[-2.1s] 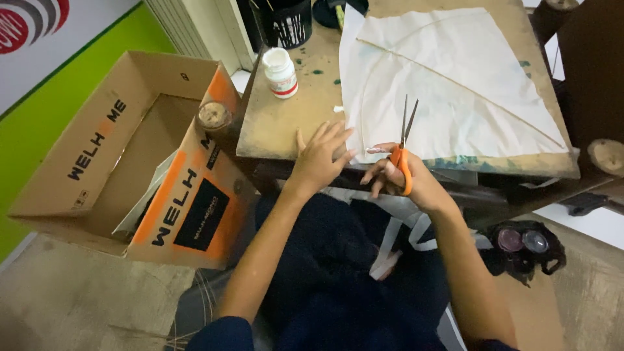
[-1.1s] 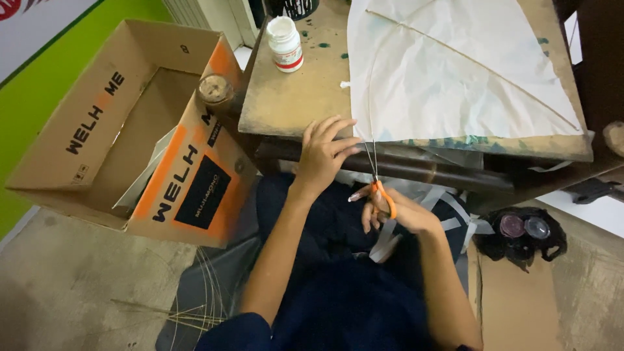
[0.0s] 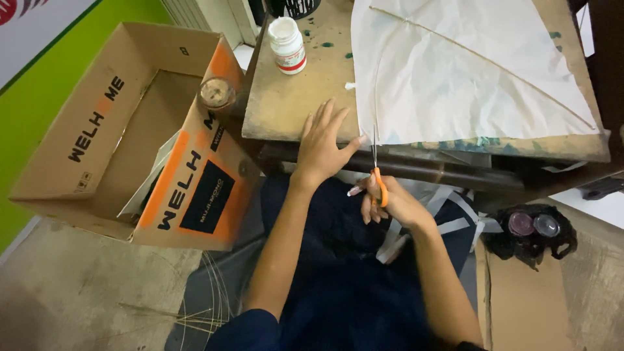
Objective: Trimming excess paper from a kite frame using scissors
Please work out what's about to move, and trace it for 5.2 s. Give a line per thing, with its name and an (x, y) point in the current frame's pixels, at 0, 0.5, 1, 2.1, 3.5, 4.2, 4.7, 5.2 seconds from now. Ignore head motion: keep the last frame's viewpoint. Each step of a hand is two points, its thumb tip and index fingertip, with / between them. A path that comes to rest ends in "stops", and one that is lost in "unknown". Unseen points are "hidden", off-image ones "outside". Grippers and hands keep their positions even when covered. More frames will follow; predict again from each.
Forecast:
orange-handled scissors: (376, 170) (376, 168) (376, 169) (376, 169) (374, 165) (371, 160) (370, 155) (369, 151)
left hand: (363, 137)/(347, 109) (363, 136)/(348, 108) (363, 136)/(345, 108) (360, 129)/(342, 99) stops
right hand: (373, 174)/(355, 194) (373, 171)/(356, 193) (372, 172)/(355, 193) (375, 175)/(354, 197) (370, 170)/(355, 190) (366, 165)/(353, 186) (365, 159)/(352, 185) (364, 152)/(357, 184)

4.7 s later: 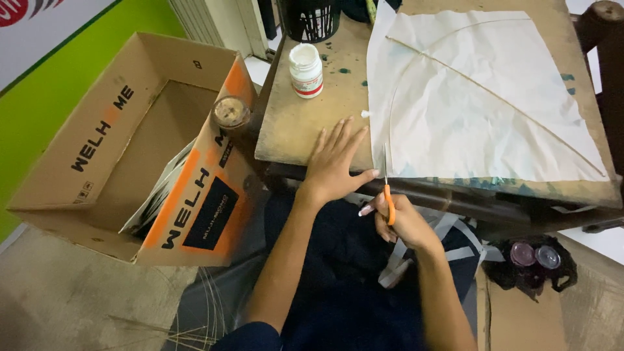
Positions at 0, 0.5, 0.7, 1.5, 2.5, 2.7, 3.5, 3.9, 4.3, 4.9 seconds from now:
left hand: (376, 172)/(363, 128) (376, 173)/(364, 127) (376, 172)/(364, 126) (373, 159)/(359, 115) (378, 164)/(367, 114) (380, 159)/(363, 114) (375, 155)/(363, 114) (377, 159)/(363, 114) stops

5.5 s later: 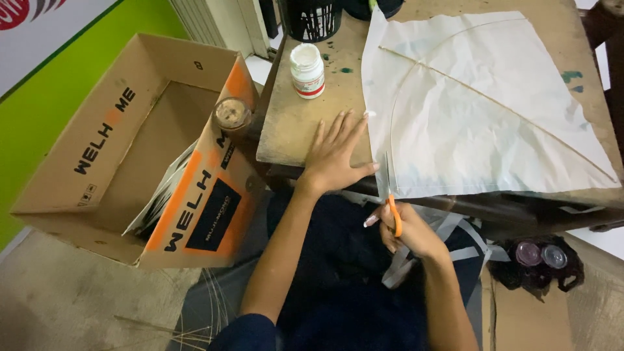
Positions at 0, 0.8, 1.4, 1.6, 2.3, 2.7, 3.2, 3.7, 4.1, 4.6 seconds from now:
orange-handled scissors: (391, 196) (391, 191) (390, 191) (392, 196) (403, 205) (407, 213) (402, 204) (401, 196) stops
left hand: (376, 166)/(365, 117) (377, 169)/(365, 117) (376, 169)/(365, 115) (376, 179)/(366, 123) (378, 149)/(382, 122) (380, 153)/(386, 131) (380, 160)/(381, 126) (381, 166)/(381, 126) (381, 166)/(380, 126) (377, 158)/(377, 123)
right hand: (386, 202)/(373, 224) (387, 191)/(380, 228) (382, 194)/(380, 228) (390, 202)/(374, 222) (403, 211)/(382, 230) (410, 218)/(386, 235) (402, 205)/(392, 244) (396, 198)/(402, 238) (397, 198)/(384, 223) (393, 199)/(400, 240)

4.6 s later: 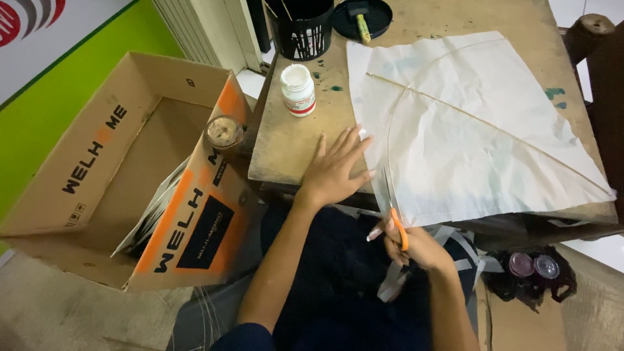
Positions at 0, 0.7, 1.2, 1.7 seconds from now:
orange-handled scissors: (394, 210) (393, 212) (404, 224) (431, 195)
white paper kite with bamboo frame: (466, 129) (465, 129) (467, 134) (485, 116)
left hand: (372, 173)/(371, 138) (370, 167)/(370, 135) (370, 170)/(373, 139) (392, 138)/(410, 126)
right hand: (389, 214)/(396, 254) (385, 223)/(391, 252) (401, 237)/(401, 265) (435, 202)/(411, 231)

